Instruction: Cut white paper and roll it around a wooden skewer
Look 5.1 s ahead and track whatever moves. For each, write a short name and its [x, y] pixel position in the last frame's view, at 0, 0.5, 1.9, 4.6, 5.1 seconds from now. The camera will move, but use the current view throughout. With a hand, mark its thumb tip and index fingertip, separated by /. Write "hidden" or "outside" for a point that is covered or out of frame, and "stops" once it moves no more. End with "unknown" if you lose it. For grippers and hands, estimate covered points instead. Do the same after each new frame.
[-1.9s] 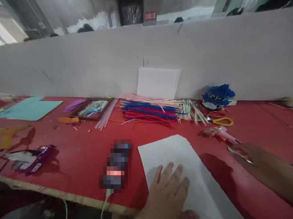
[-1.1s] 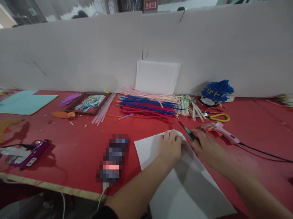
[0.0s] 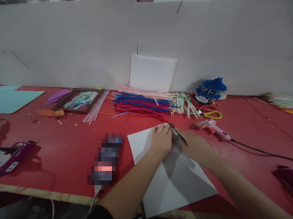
green and black utility knife: [183, 141] [184, 142] [190, 149] hidden [214, 147]
right hand: [181, 140]/[174, 129] [180, 139]/[173, 130] [187, 146]/[177, 135] unknown

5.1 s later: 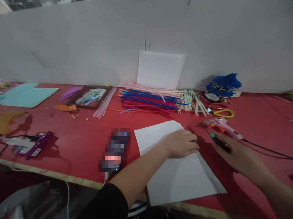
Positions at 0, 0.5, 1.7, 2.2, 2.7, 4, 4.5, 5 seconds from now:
green and black utility knife: [222, 145] [214, 144] [208, 141] stops
narrow white paper strip: hidden [207, 166] [207, 156] [204, 156] hidden [70, 141] hidden hidden
pink glue gun: [223, 126] [223, 126] [223, 126] [223, 126] [223, 126] [223, 126] [227, 134] [230, 139]
left hand: [197, 152]/[197, 149] [195, 148]/[197, 144] [180, 129]/[171, 122] [177, 126]/[172, 120] [181, 114]/[180, 115] [108, 115]/[106, 113] [104, 117]/[101, 112] [132, 112]/[129, 91]
right hand: [215, 141]/[212, 135] [211, 142]/[207, 138] [172, 120]/[177, 126] [174, 117]/[179, 120] unknown

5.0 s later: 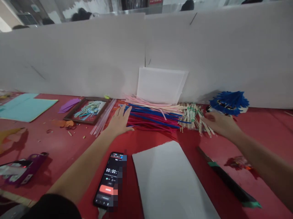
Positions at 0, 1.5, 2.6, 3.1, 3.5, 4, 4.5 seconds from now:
pile of wrapped wooden skewers: [194, 117] [194, 117] [211, 119] [208, 114] stops
stack of white paper: [162, 86] [162, 86] [162, 86] [167, 85] [166, 86] [173, 86] hidden
small white paper piece: hidden hidden [140, 92] [140, 92] [140, 92] [148, 86] [149, 87]
left hand: [132, 129]/[130, 107] [143, 111]/[144, 103] [145, 111]/[144, 107] [146, 106]/[142, 101] [144, 98]/[140, 96] [152, 96]/[146, 90] [148, 90]/[145, 85]

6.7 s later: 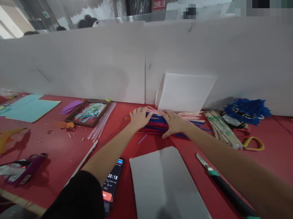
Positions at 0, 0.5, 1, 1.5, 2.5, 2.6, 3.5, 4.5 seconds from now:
narrow white paper strip: [83, 161] [83, 161] [83, 161] [83, 161] hidden hidden hidden [114, 122]
bundle of colored pipe cleaners: [167, 123] [169, 124] [169, 123] [169, 123] [175, 125] stops
bunch of pale pink straws: [102, 122] [106, 117] [109, 114] [120, 112] [160, 108] hidden hidden hidden
left hand: [149, 116]/[146, 110] [105, 126]/[101, 120] [109, 124]/[105, 120] [122, 120]/[118, 116] [160, 112]/[160, 104] [165, 134]/[166, 115] unknown
right hand: [162, 136]/[159, 113] [171, 125]/[170, 120] [172, 126]/[171, 120] [170, 125]/[169, 119] [166, 112]/[166, 107] [166, 113]/[166, 108] [182, 154]/[180, 141] [185, 186]/[172, 180]

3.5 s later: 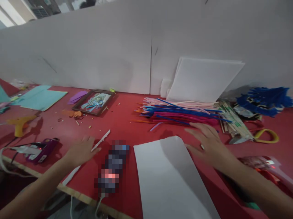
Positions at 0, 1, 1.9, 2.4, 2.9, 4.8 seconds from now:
right hand: [185, 142]/[183, 130] [186, 171]/[174, 165] [210, 122]/[213, 116] unknown

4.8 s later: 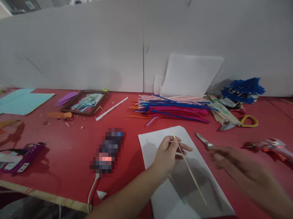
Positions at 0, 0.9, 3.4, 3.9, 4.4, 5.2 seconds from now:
yellow-handled scissors: [241, 123] [241, 123] [253, 129] [248, 145] [243, 162] [211, 140]
wooden skewer: [190, 170] [180, 128] [180, 128] [180, 128] [179, 129] [185, 141]
right hand: [217, 156]/[211, 151] [110, 204]/[114, 199] [255, 100]/[252, 111] unknown

